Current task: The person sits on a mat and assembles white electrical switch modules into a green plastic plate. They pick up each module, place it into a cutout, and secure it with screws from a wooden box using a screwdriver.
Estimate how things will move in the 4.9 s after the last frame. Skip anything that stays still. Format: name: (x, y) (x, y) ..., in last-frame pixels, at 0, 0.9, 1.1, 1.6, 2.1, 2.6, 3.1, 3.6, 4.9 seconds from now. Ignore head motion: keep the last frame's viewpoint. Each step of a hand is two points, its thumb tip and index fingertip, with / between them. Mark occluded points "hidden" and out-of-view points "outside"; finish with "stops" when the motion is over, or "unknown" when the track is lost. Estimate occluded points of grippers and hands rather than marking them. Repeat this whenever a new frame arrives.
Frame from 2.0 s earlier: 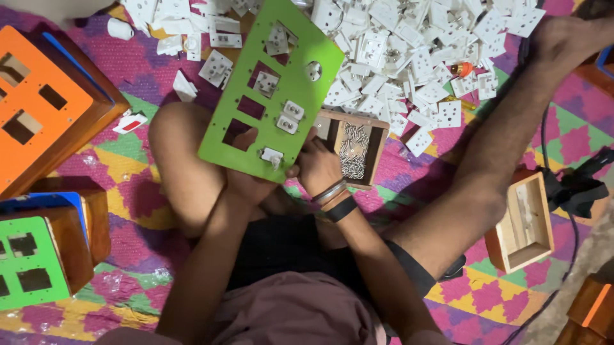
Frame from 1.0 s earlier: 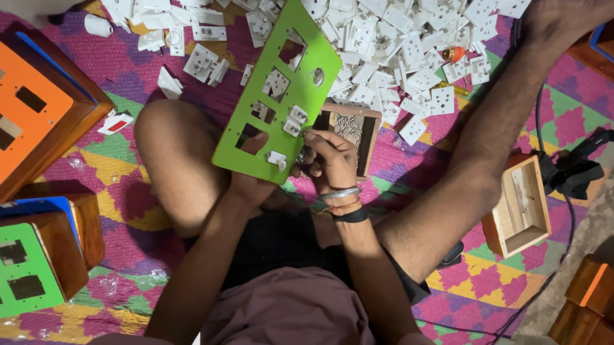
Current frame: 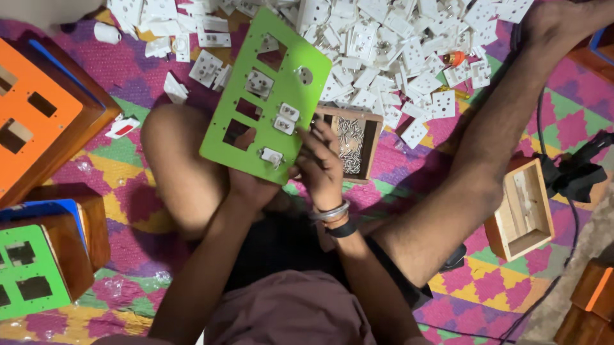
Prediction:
green plastic switch plate: (268, 98) (286, 113) (301, 124) (304, 125) (310, 128) (293, 118) (284, 110) (282, 104) (288, 110)
left hand: (247, 132)/(279, 126) (269, 149)/(287, 141) (285, 157)/(298, 137) (290, 157)/(305, 134) (292, 164)/(307, 144) (279, 156)/(290, 138) (271, 149)/(280, 125) (268, 144)/(276, 121) (275, 146)/(280, 126)
right hand: (309, 165)/(300, 152) (321, 139)/(322, 135) (324, 136)/(321, 132) (322, 138)/(322, 135) (328, 133)/(335, 132) (329, 138)/(330, 140) (300, 171)/(306, 165) (299, 172)/(308, 164) (310, 160)/(310, 154)

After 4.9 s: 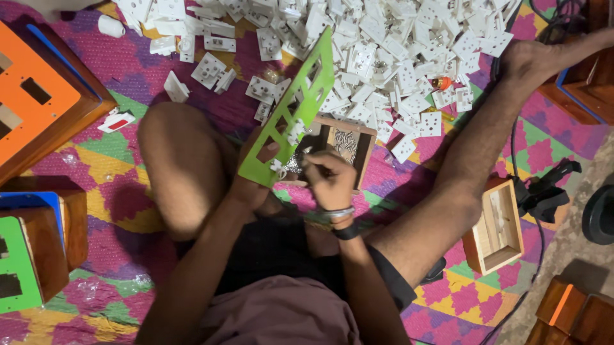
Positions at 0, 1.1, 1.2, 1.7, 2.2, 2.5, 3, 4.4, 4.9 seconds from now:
green plastic switch plate: (290, 111) (315, 130) (315, 130) (321, 138) (321, 136) (316, 131) (317, 134) (367, 103) (344, 132)
left hand: (275, 146)/(280, 127) (294, 158)/(294, 156) (295, 158)/(295, 156) (300, 163)/(303, 156) (297, 163)/(301, 159) (296, 160)/(300, 155) (298, 163)/(303, 159) (318, 138)/(336, 62) (285, 70)/(299, 52)
right hand: (307, 162)/(307, 156) (312, 156)/(315, 148) (312, 156)/(316, 149) (321, 148)/(327, 146) (313, 153)/(326, 153) (314, 155)/(323, 152) (317, 154)/(324, 150) (484, 174)/(521, 159) (409, 143)/(407, 131)

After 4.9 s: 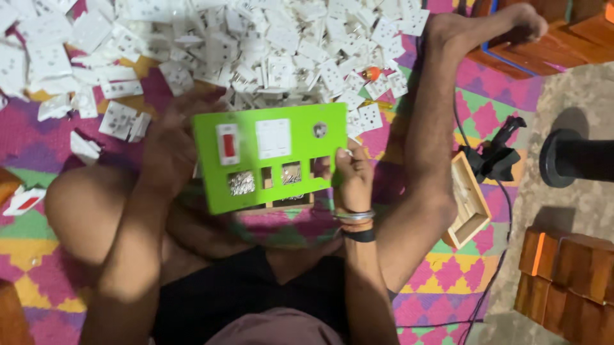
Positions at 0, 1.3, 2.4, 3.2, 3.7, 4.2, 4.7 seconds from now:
green plastic switch plate: (272, 155) (259, 124) (296, 152) (283, 135) (266, 120) (274, 125) (279, 130)
white five-pin socket module: hidden (212, 173) (266, 176) (253, 167) (241, 158) (250, 158) (258, 162)
left hand: (178, 119)/(197, 91) (190, 109)/(228, 96) (240, 115)/(273, 112) (212, 113)/(245, 111) (180, 104)/(219, 92) (201, 108)/(243, 95) (215, 111)/(255, 96)
right hand: (338, 151)/(334, 140) (210, 177)/(223, 175) outside (155, 316)/(163, 300) (283, 185)/(283, 180) (288, 183)/(293, 181) (274, 180)/(272, 173)

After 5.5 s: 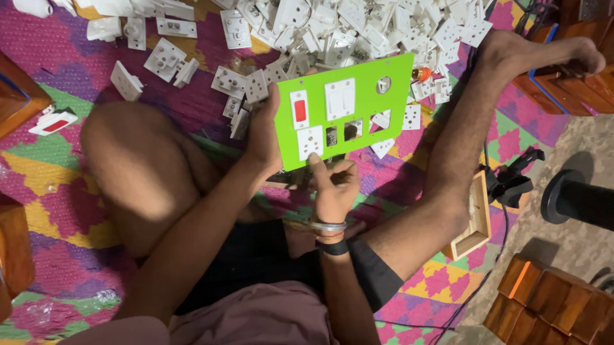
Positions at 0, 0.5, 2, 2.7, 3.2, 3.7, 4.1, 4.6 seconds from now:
green plastic switch plate: (342, 111) (319, 88) (343, 127) (342, 112) (379, 105) (357, 67) (291, 40) (322, 44)
white five-pin socket module: (310, 143) (293, 127) (309, 154) (308, 143) (349, 132) (300, 76) (265, 35) (289, 63)
left hand: (271, 82)/(311, 75) (237, 68)/(281, 53) (293, 97)/(329, 90) (271, 82)/(310, 76) (337, 174)/(355, 138) (310, 112)/(324, 85) (252, 63)/(256, 50) (276, 81)/(283, 68)
right hand: (317, 156)/(329, 163) (321, 157)/(321, 155) (321, 148)/(323, 143) (349, 148)/(352, 159) (403, 138)/(410, 130) (399, 41)/(407, 39) (280, 170)/(273, 153) (262, 174)/(261, 170)

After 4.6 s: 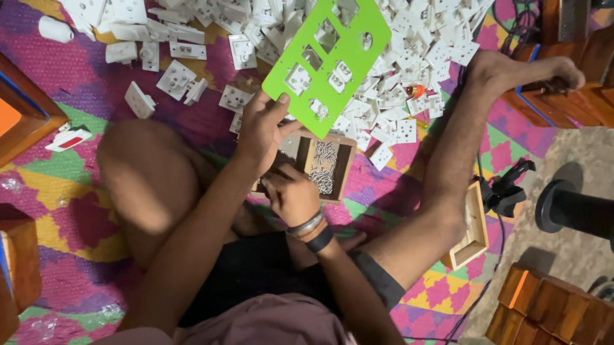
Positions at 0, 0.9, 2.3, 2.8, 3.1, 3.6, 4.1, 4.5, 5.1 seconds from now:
green plastic switch plate: (328, 62) (352, 84) (344, 86) (323, 56) (330, 62) (364, 109) (368, 115) (368, 116) (372, 118)
white five-pin socket module: (297, 80) (323, 107) (316, 109) (292, 73) (301, 82) (333, 124) (340, 132) hidden hidden
left hand: (285, 96)/(291, 84) (309, 123)/(314, 103) (303, 123)/(308, 108) (279, 90)/(284, 75) (288, 99)/(294, 82) (320, 136)/(327, 119) (326, 142)/(332, 124) (326, 143)/(332, 125) (332, 151)/(339, 127)
right hand: (269, 184)/(268, 180) (335, 122)/(332, 121) (318, 130)/(330, 125) (274, 177)/(275, 177) (280, 182)/(272, 173) (348, 123)/(350, 117) (345, 123)/(346, 120) (350, 125)/(350, 125) (359, 119)/(366, 125)

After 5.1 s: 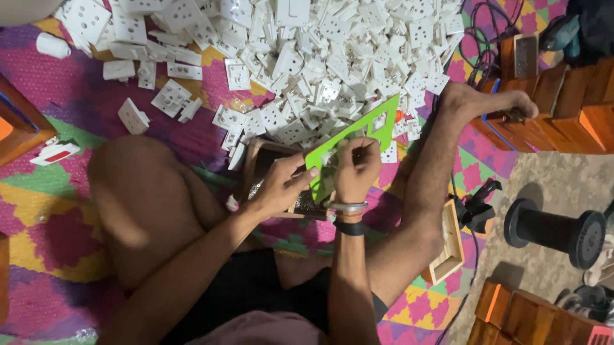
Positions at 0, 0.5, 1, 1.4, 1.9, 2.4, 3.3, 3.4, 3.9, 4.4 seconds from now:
green plastic switch plate: (353, 142) (358, 140) (380, 141) (301, 118) (266, 68) (278, 91) (315, 138) (309, 128) (306, 128) (316, 140)
white five-pin socket module: hidden hidden (342, 160) (262, 148) (235, 122) (252, 130) (287, 160) (282, 154) (279, 152) (291, 163)
narrow white switch module: hidden hidden hidden hidden hidden (386, 96) (312, 158) (304, 151) (302, 150) (312, 161)
left hand: (316, 173)/(322, 150) (319, 172)/(325, 147) (314, 172)/(340, 160) (227, 100)/(249, 99) (182, 85)/(218, 62) (200, 95)/(230, 78) (258, 116)/(282, 113) (247, 111)/(274, 107) (244, 110)/(270, 105) (263, 120)/(285, 115)
right hand: (341, 143)/(347, 148) (342, 148)/(356, 150) (393, 156)/(389, 148) (316, 162)/(308, 155) (370, 131)/(368, 127) (382, 111)/(389, 104) (319, 172)/(325, 170) (327, 180)/(329, 179) (299, 195)/(307, 197) (316, 182)/(317, 176)

